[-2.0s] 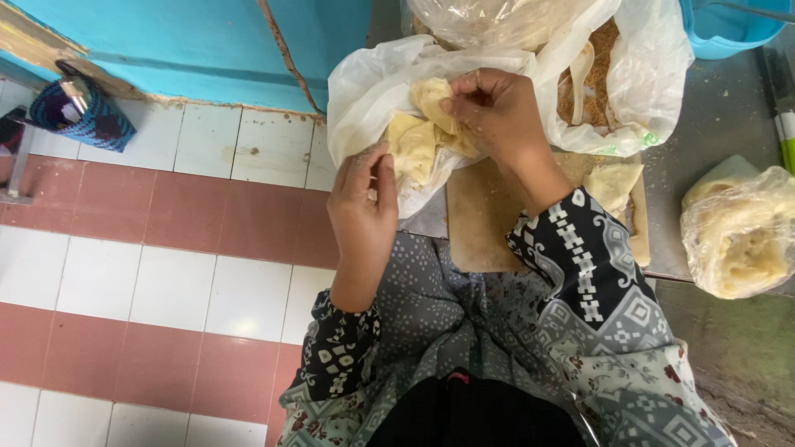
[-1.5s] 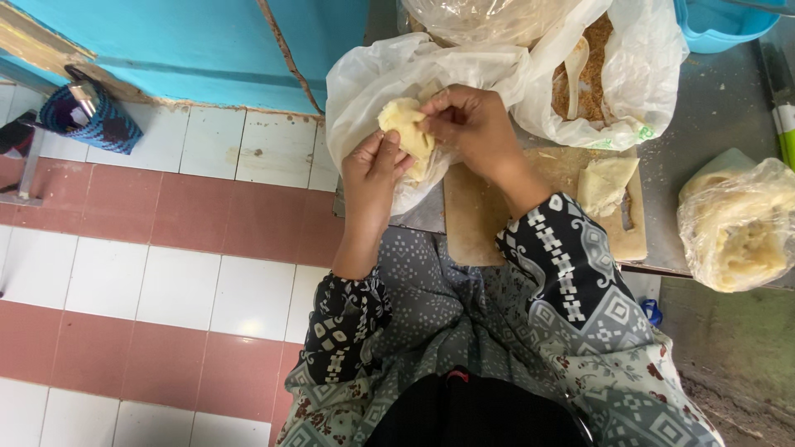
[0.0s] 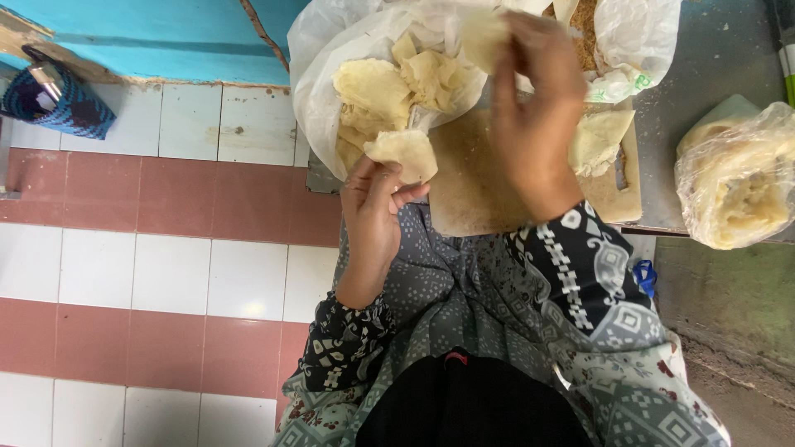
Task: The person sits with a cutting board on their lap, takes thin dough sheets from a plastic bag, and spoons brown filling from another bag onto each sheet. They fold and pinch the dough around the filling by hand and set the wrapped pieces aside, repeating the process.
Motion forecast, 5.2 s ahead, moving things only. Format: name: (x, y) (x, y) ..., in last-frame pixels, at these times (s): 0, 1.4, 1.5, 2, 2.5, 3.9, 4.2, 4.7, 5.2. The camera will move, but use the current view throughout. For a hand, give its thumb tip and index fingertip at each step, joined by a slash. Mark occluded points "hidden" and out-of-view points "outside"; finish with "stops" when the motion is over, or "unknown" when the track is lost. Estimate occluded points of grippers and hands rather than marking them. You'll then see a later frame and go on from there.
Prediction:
small plastic spoon: (565, 11) (565, 11) (565, 11) (565, 11) (565, 11) outside (571, 17) (587, 117) (528, 210)
thin dough sheet: (402, 154) (521, 194) (522, 195) (496, 199) (507, 201) stops
thin dough sheet: (482, 40) (435, 84) stops
left hand: (394, 165)/(404, 150) (501, 191)/(494, 179) (497, 194)/(492, 178) (482, 195)/(471, 174) (484, 195)/(472, 188) (482, 205)/(471, 203) (479, 207)/(473, 201) (477, 207)/(473, 192) (481, 211)/(482, 185)
right hand: (513, 52)/(502, 31) (776, 233)/(750, 231) (777, 238)/(750, 238) (528, 207)/(505, 172) (568, 194)/(534, 155) (608, 17)/(615, 2) (611, 7)/(610, 16) (656, 117)/(649, 121) (577, 239)/(580, 229)

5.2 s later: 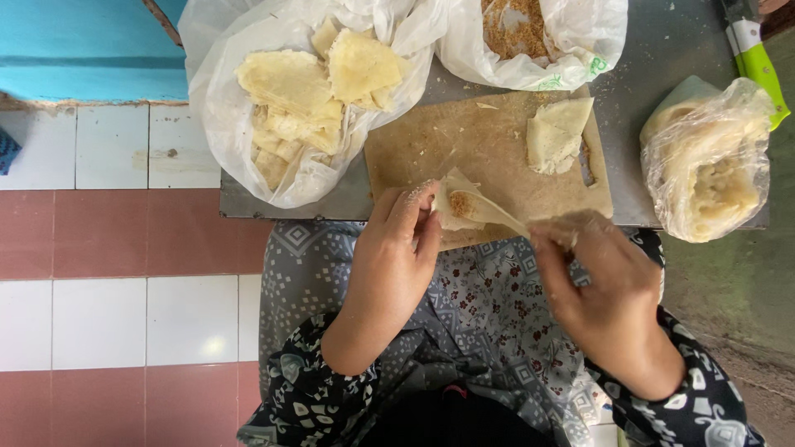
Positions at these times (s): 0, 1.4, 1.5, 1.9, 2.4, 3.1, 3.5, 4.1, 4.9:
small plastic spoon: (486, 211) (505, 25) stops
thin dough sheet: (458, 204) (454, 200) (451, 207) (453, 201) (460, 198) (453, 199) (452, 194) (445, 173) hidden
left hand: (434, 217)/(431, 187) (446, 221)/(439, 203) (446, 222)/(441, 197) (441, 236)/(440, 217) (450, 206)/(438, 197) (441, 206)/(431, 198) (443, 218)/(442, 199) (381, 132)/(362, 100) (240, 11)/(242, 14)
right hand: (542, 239)/(545, 227) (479, 202)/(478, 184) (467, 207)/(470, 185) (485, 244)/(468, 216) (470, 214)/(475, 203) (465, 210)/(469, 197) (463, 221)/(462, 194) (468, 209)/(459, 144) outside

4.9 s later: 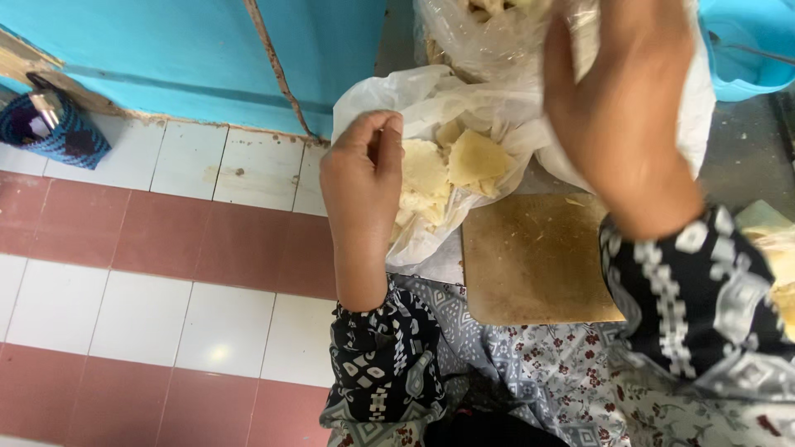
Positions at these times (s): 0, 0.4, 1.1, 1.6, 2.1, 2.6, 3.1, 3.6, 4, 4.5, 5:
thin dough sheet: (478, 159) (491, 165) (544, 188) (531, 198) (540, 245) (528, 272) (529, 269) (514, 272) (515, 275) (530, 268) (537, 279)
left hand: (397, 121)/(395, 120) (472, 150)/(469, 146) (470, 172)/(491, 140) (515, 187)/(514, 180) (466, 174)/(475, 140) (504, 263)/(500, 255) (505, 253)/(502, 251) (497, 266)/(487, 247) (510, 268)/(502, 238) (510, 263)/(503, 242) (504, 268)/(498, 252)
right hand: (566, 34)/(566, 15) (510, 145)/(507, 147) (578, 174)/(563, 172) (550, 188)/(545, 186) (562, 284)/(559, 269) (784, 357)/(771, 329) (736, 305)/(715, 295) (678, 310)/(650, 294) (541, 284)/(518, 244) (550, 288)/(574, 233) (569, 298)/(568, 257)

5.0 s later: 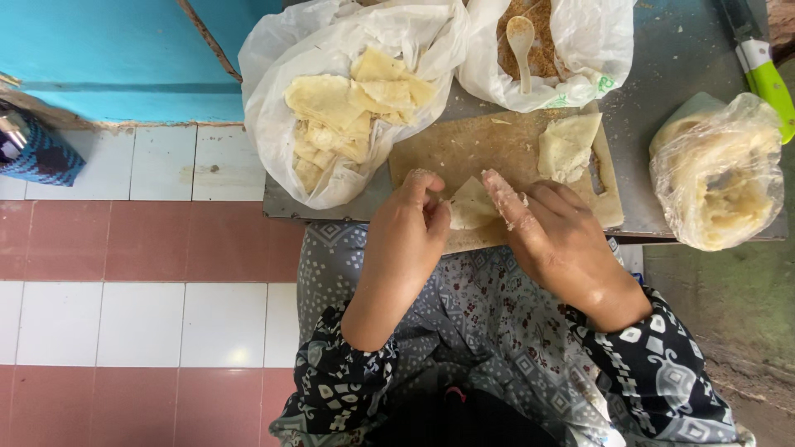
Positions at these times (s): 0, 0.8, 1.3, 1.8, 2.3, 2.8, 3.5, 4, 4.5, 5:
torn dough sheet scrap: hidden hidden hidden (374, 78) (362, 73) (348, 68) (414, 140) (441, 156) (453, 172) (504, 170)
left hand: (444, 204)/(434, 187) (396, 208)/(393, 191) (341, 124)/(330, 119) (356, 65)/(353, 63) (367, 69)/(369, 51) (346, 54)/(351, 37) (387, 113)/(403, 106) (436, 151)/(450, 122) (408, 176)/(415, 172) (370, 78)/(375, 68)
right hand: (512, 224)/(492, 172) (598, 209)/(665, 167) (593, 205)/(686, 175) (596, 217)/(682, 186) (590, 222)/(666, 190) (598, 228)/(674, 200) (444, 143)/(494, 32) (471, 136)/(490, 24) (471, 153)/(537, 50) (496, 162)/(569, 77)

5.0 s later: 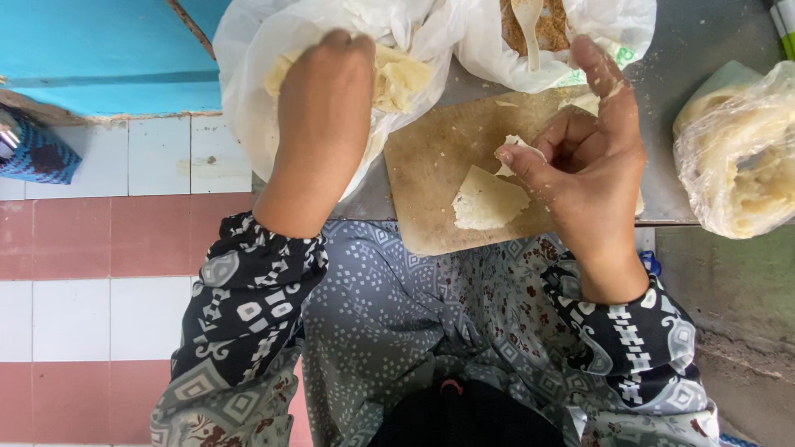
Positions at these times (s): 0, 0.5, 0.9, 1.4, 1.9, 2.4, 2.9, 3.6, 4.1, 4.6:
small plastic spoon: (528, 21) (528, 21) (528, 21) (528, 21) (528, 21) (528, 21) (528, 21) (520, 19) outside (568, 30)
torn dough sheet scrap: (513, 155) (466, 238) (470, 246) (462, 212) hidden hidden hidden hidden hidden hidden
left hand: (363, 57)/(368, 46) (451, 216)/(461, 231) (457, 240)/(468, 230) (449, 201)/(443, 195) (456, 215)/(445, 205) (467, 221)/(444, 203) (470, 223)/(445, 203) (468, 224)/(442, 194) (467, 224)/(443, 218) (452, 220)/(438, 215)
right hand: (504, 147)/(586, 47) (451, 243)/(535, 152) (500, 250)/(542, 149) (475, 208)/(526, 134) (510, 235)/(467, 195) (524, 225)/(487, 183) (529, 203)/(465, 165) (524, 60)/(549, 11) outside (623, 30)/outside

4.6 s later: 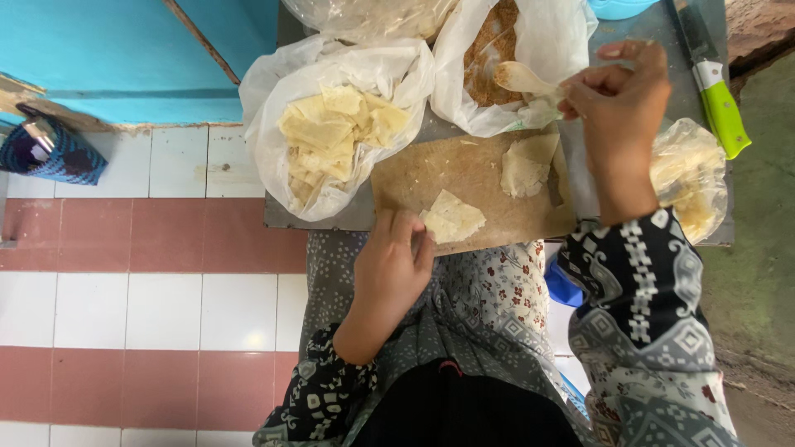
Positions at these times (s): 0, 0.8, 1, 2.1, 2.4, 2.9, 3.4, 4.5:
small plastic spoon: (528, 82) (473, 221) (467, 225) (502, 76) stops
left hand: (427, 234)/(416, 230) (437, 223)/(426, 217) (438, 225)/(428, 205) (437, 230)/(435, 204) (433, 231)/(422, 186) (442, 232)/(435, 218) (443, 245)/(446, 228) (446, 240)/(440, 227)
right hand: (572, 83)/(606, 58) (508, 234)/(523, 219) (505, 245)/(516, 230) (476, 219)/(492, 163) (464, 227)/(486, 166) (465, 227)/(461, 181) (488, 249)/(462, 215) (457, 217)/(477, 178)

